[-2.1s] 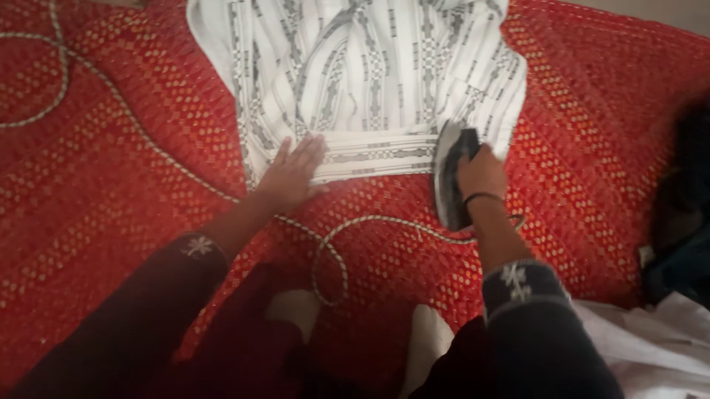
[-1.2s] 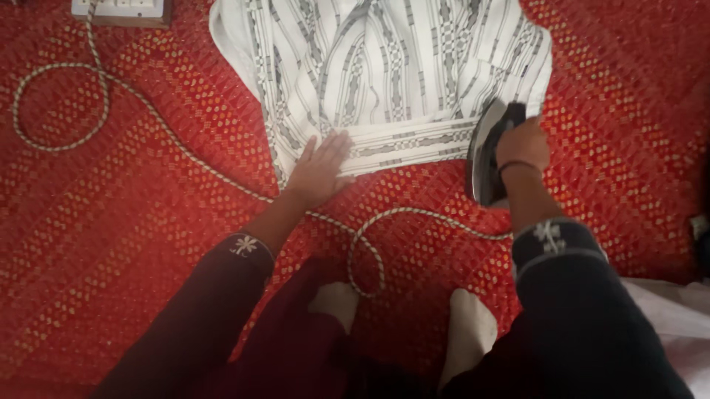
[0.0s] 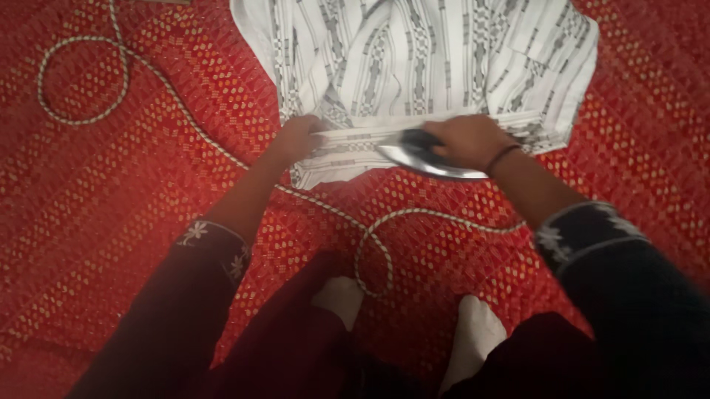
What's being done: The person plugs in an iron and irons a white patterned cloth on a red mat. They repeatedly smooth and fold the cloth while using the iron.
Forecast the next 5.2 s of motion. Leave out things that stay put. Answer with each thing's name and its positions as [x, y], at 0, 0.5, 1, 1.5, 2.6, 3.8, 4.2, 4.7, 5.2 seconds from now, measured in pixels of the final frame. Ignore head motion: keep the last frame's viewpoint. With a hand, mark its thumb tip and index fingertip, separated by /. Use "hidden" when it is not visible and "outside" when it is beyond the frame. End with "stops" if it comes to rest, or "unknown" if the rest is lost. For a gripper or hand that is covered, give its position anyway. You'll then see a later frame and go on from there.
black and silver iron: [435, 156] [388, 158] [381, 175] [331, 161] [370, 166] [371, 181] [334, 162] [407, 159] [444, 167]
white patterned shirt: [413, 78] [427, 78] [422, 83] [427, 80] [427, 81] [427, 83] [423, 82] [418, 82] [414, 82]
left hand: [322, 141]/[325, 133] [318, 135]/[317, 135] [310, 180]/[305, 152] [309, 176]/[301, 151] [308, 178]/[292, 167] [308, 176]/[296, 166] [306, 177]/[294, 173] [307, 174]/[294, 167] [371, 161]/[370, 128]
right hand: [433, 149]/[430, 137] [388, 148]/[380, 135] [383, 167]/[376, 157] [333, 146]/[333, 137] [368, 156]/[366, 147] [372, 171]/[373, 164] [321, 144]/[333, 145] [407, 146]/[412, 133] [451, 149]/[461, 138]

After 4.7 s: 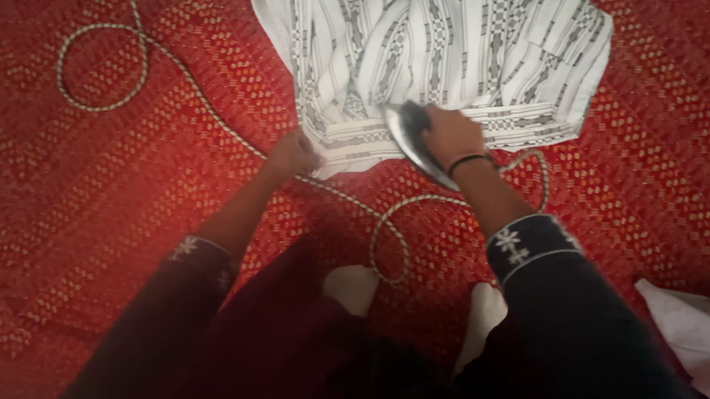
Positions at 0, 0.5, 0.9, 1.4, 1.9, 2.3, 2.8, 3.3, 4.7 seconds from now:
black and silver iron: [424, 144] [460, 153] [506, 145] [539, 137] [539, 137] [497, 163] [423, 143] [448, 155] [670, 255]
white patterned shirt: [435, 69] [434, 67] [434, 66] [432, 66] [423, 59] [425, 54] [423, 62] [423, 66] [511, 33]
left hand: [322, 161]/[310, 153] [389, 146]/[387, 114] [393, 160]/[391, 119] [390, 157]/[391, 119] [367, 144]/[368, 117] [341, 125]/[340, 120] [338, 125]/[338, 121] [337, 127]/[336, 122] outside
right hand: [425, 131]/[430, 119] [468, 135]/[477, 124] [515, 126]/[533, 116] [561, 115]/[577, 113] [557, 110]/[578, 112] [500, 152]/[505, 143] [424, 131]/[422, 122] [445, 149]/[444, 139] outside

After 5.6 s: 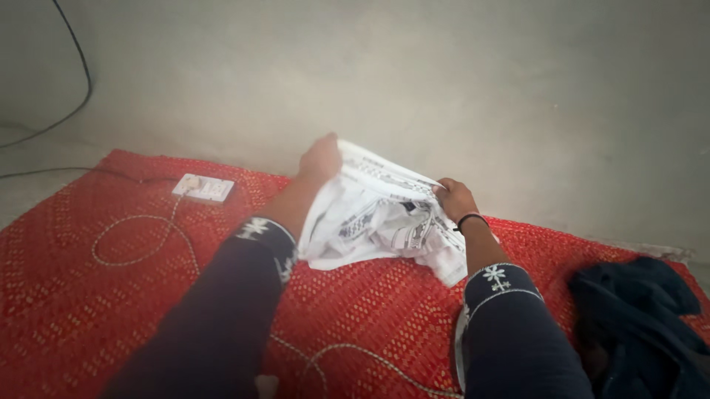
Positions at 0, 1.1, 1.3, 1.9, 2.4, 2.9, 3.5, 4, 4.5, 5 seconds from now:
white patterned shirt: [379, 216] [362, 233] [366, 228] [367, 221] [370, 220] [366, 193] [364, 164] [366, 179] [354, 212] [362, 235]
left hand: [339, 152]/[336, 142] [370, 184]/[363, 177] [354, 204]/[358, 185] [326, 183]/[322, 174] [297, 180]/[294, 177] [370, 130]/[373, 111] [391, 58]/[396, 23] [400, 16]/[395, 11] [361, 95]/[359, 92] [382, 153]/[382, 154]
right hand: [435, 190]/[435, 189] [391, 206]/[393, 202] [405, 197]/[411, 197] [423, 186]/[421, 183] [441, 204]/[456, 205] [392, 138]/[393, 126] [412, 85]/[419, 63] [409, 66]/[407, 49] [388, 132]/[383, 122] [396, 162]/[391, 159]

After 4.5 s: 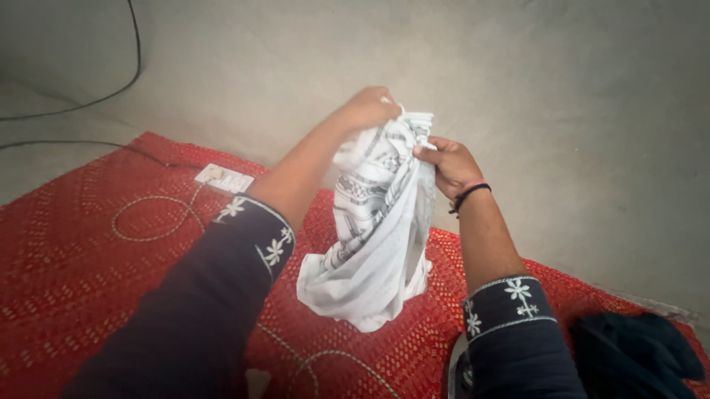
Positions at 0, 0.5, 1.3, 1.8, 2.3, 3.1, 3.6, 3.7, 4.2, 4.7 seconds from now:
white patterned shirt: [373, 222] [376, 246] [371, 259] [369, 256] [368, 259] [369, 260] [366, 247] [366, 247] [365, 246] [364, 262]
left hand: [396, 114]/[394, 111] [407, 171]/[406, 172] [394, 184]/[396, 184] [396, 167]/[397, 171] [384, 183]/[392, 182] [393, 183]/[388, 174] [385, 150]/[384, 153] [387, 152]/[388, 154] [376, 163]/[382, 145] [371, 194]/[375, 186]
right hand: [417, 151]/[412, 142] [419, 181]/[413, 177] [426, 194]/[422, 183] [411, 191]/[406, 182] [417, 195]/[415, 170] [410, 197]/[414, 177] [398, 186]/[400, 177] [394, 181]/[400, 172] [400, 184]/[396, 176] [400, 189]/[394, 184]

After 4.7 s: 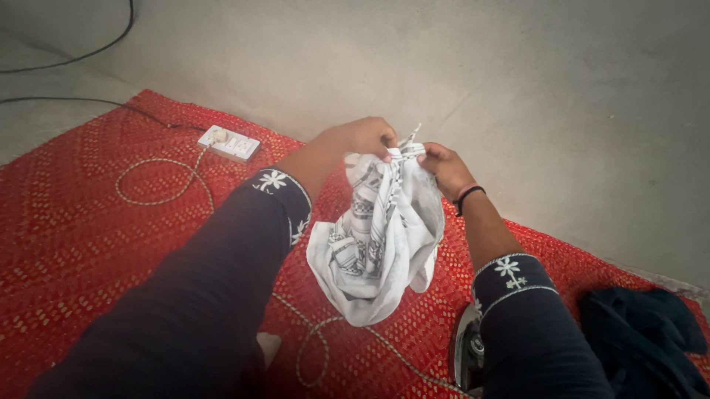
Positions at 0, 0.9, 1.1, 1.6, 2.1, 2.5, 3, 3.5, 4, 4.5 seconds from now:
white patterned shirt: [377, 233] [378, 230] [377, 227] [370, 232] [370, 238] [367, 227] [365, 227] [365, 231] [368, 228] [365, 210]
left hand: [386, 162]/[391, 153] [394, 143]/[398, 137] [389, 134]/[393, 130] [369, 145]/[369, 145] [377, 176]/[381, 177] [380, 143]/[381, 149] [386, 151]/[382, 156] [389, 163]/[391, 154] [394, 144]/[396, 137] [384, 107]/[396, 104]
right hand: [418, 157]/[411, 151] [421, 178]/[422, 162] [414, 176]/[413, 169] [397, 169]/[399, 168] [394, 173]/[390, 166] [389, 160]/[393, 155] [396, 157]/[397, 153] [396, 158]/[399, 149] [399, 149]/[402, 145] [406, 168]/[400, 161]

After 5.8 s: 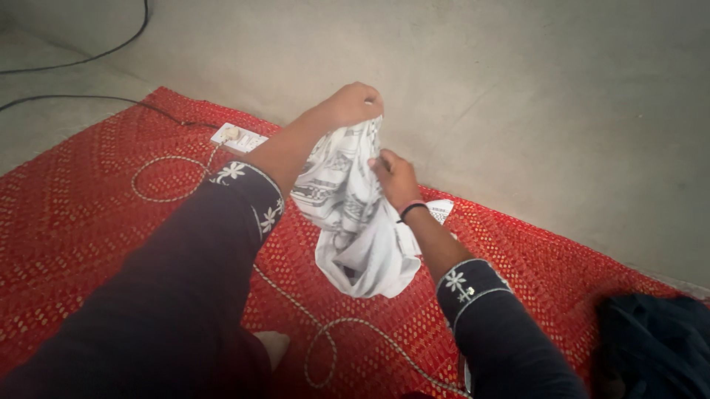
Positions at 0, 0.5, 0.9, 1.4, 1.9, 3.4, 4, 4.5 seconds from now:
white patterned shirt: [357, 211] [361, 209] [369, 204] [365, 215] [367, 210] [372, 214] [373, 207] [370, 198]
left hand: [378, 112]/[379, 112] [389, 119]/[382, 113] [396, 106]/[385, 105] [379, 144]/[374, 149] [394, 129]/[398, 141] [414, 132]/[414, 125] [407, 124]/[400, 123] [408, 96]/[407, 89]
right hand: [373, 161]/[381, 163] [372, 159]/[375, 162] [404, 148]/[406, 145] [401, 155]/[404, 140] [401, 161]/[400, 156] [421, 134]/[425, 135] [421, 132]/[421, 126] [425, 148]/[428, 134]

